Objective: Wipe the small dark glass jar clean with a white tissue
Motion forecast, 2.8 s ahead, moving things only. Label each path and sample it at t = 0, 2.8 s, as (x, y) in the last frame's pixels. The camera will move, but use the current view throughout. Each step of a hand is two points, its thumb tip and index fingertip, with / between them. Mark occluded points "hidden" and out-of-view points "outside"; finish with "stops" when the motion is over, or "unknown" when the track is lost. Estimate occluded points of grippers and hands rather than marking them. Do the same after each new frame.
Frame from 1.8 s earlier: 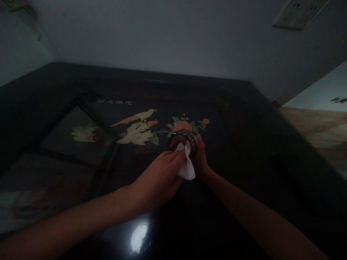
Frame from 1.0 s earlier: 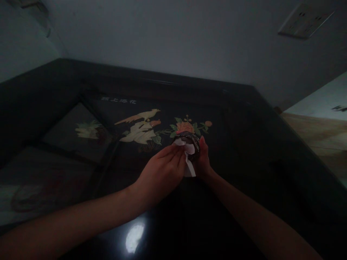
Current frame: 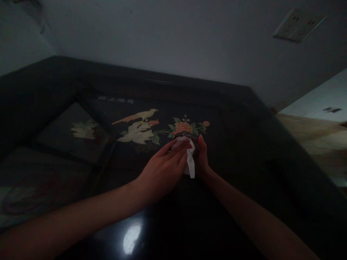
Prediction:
white tissue: (188, 154) (181, 151)
left hand: (183, 164)/(189, 155) (176, 159)/(180, 152)

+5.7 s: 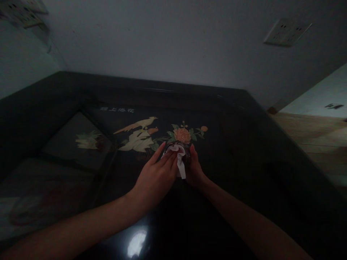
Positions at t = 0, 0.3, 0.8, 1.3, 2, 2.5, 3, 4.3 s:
left hand: (174, 167)/(180, 158) (175, 165)/(178, 167) (173, 164)/(178, 155) (177, 168)/(184, 163) (178, 168)/(184, 163) (177, 166)/(183, 163) (173, 167)/(177, 165) (177, 168)/(183, 162)

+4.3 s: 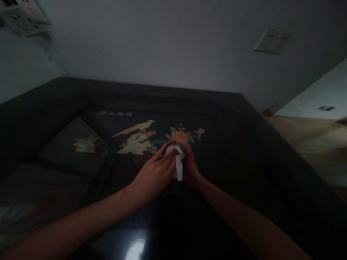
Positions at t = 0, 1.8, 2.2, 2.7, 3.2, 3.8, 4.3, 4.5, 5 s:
small dark glass jar: (175, 152) hidden (179, 147) (192, 154) (199, 181) (185, 203) (172, 186) (166, 178) (169, 184)
white tissue: (177, 158) (177, 169) (176, 157) (158, 169) (177, 199) (181, 221) (180, 197) (175, 190) (182, 196)
left hand: (174, 168)/(180, 163) (168, 172)/(175, 166) (170, 162)/(176, 162) (158, 171)/(156, 158) (175, 189)/(179, 180) (176, 217)/(187, 196) (166, 192)/(179, 178) (156, 181)/(175, 171) (160, 189)/(178, 178)

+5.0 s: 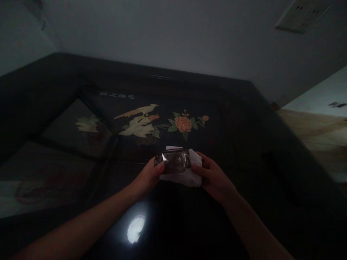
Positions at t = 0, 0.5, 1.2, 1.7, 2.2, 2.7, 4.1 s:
small dark glass jar: (173, 161) (174, 158) (182, 159) (176, 161) (177, 167) (178, 164) (178, 169)
white tissue: (185, 173) (218, 141) (193, 148) (185, 154) (193, 164) (194, 160) (192, 169)
left hand: (165, 163)/(182, 157) (165, 158)/(177, 150) (175, 161)/(185, 156) (173, 160)/(184, 156) (178, 175)/(185, 154) (179, 171)/(183, 152) (187, 179)/(188, 159)
right hand: (190, 165)/(188, 157) (225, 146)/(226, 138) (196, 167)/(196, 149) (203, 168)/(187, 153) (193, 171)/(193, 155) (192, 167)/(191, 148) (194, 168)/(185, 152)

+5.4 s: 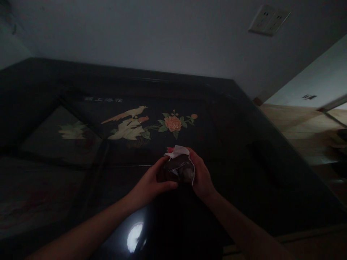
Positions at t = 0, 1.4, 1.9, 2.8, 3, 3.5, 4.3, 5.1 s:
small dark glass jar: (178, 171) (170, 173) (172, 173) (171, 173) (167, 174) (176, 168) stops
white tissue: (181, 152) (174, 163) (176, 160) (176, 162) (169, 167) (182, 150) stops
left hand: (179, 185)/(174, 158) (180, 181)/(179, 163) (180, 183)/(177, 161) (180, 182)/(177, 162) (180, 180)/(178, 164) stops
right hand: (189, 151)/(174, 150) (181, 165)/(171, 163) (183, 163)/(173, 160) (184, 166)/(172, 159) (177, 169)/(165, 163) (191, 153)/(177, 152) (191, 152)/(176, 153) (190, 153)/(175, 155)

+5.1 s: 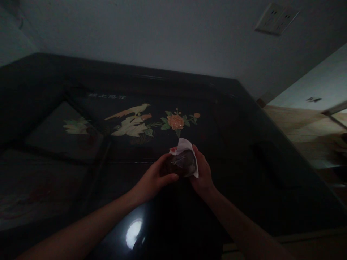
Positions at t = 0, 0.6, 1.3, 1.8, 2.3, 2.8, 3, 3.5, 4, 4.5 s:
small dark glass jar: (181, 165) (172, 170) (168, 171) (178, 163) (165, 170) (176, 164) (163, 169) (180, 161) (163, 168) (180, 163)
white tissue: (185, 147) (176, 162) (167, 161) (181, 145) (169, 167) (182, 153) (168, 164) (181, 148) (170, 164) (181, 149)
left hand: (181, 175)/(179, 157) (182, 177)/(179, 157) (179, 182)/(173, 157) (179, 179)/(173, 154) (183, 179)/(177, 159) (180, 174)/(175, 155) (180, 173)/(176, 158) (180, 174)/(175, 155) stops
right hand: (194, 150)/(178, 152) (183, 162)/(173, 158) (175, 165)/(162, 160) (180, 154)/(178, 146) (178, 167)/(161, 164) (192, 147)/(176, 151) (177, 163)/(164, 160) (192, 145)/(176, 148) (178, 160)/(166, 161) (194, 146)/(178, 148)

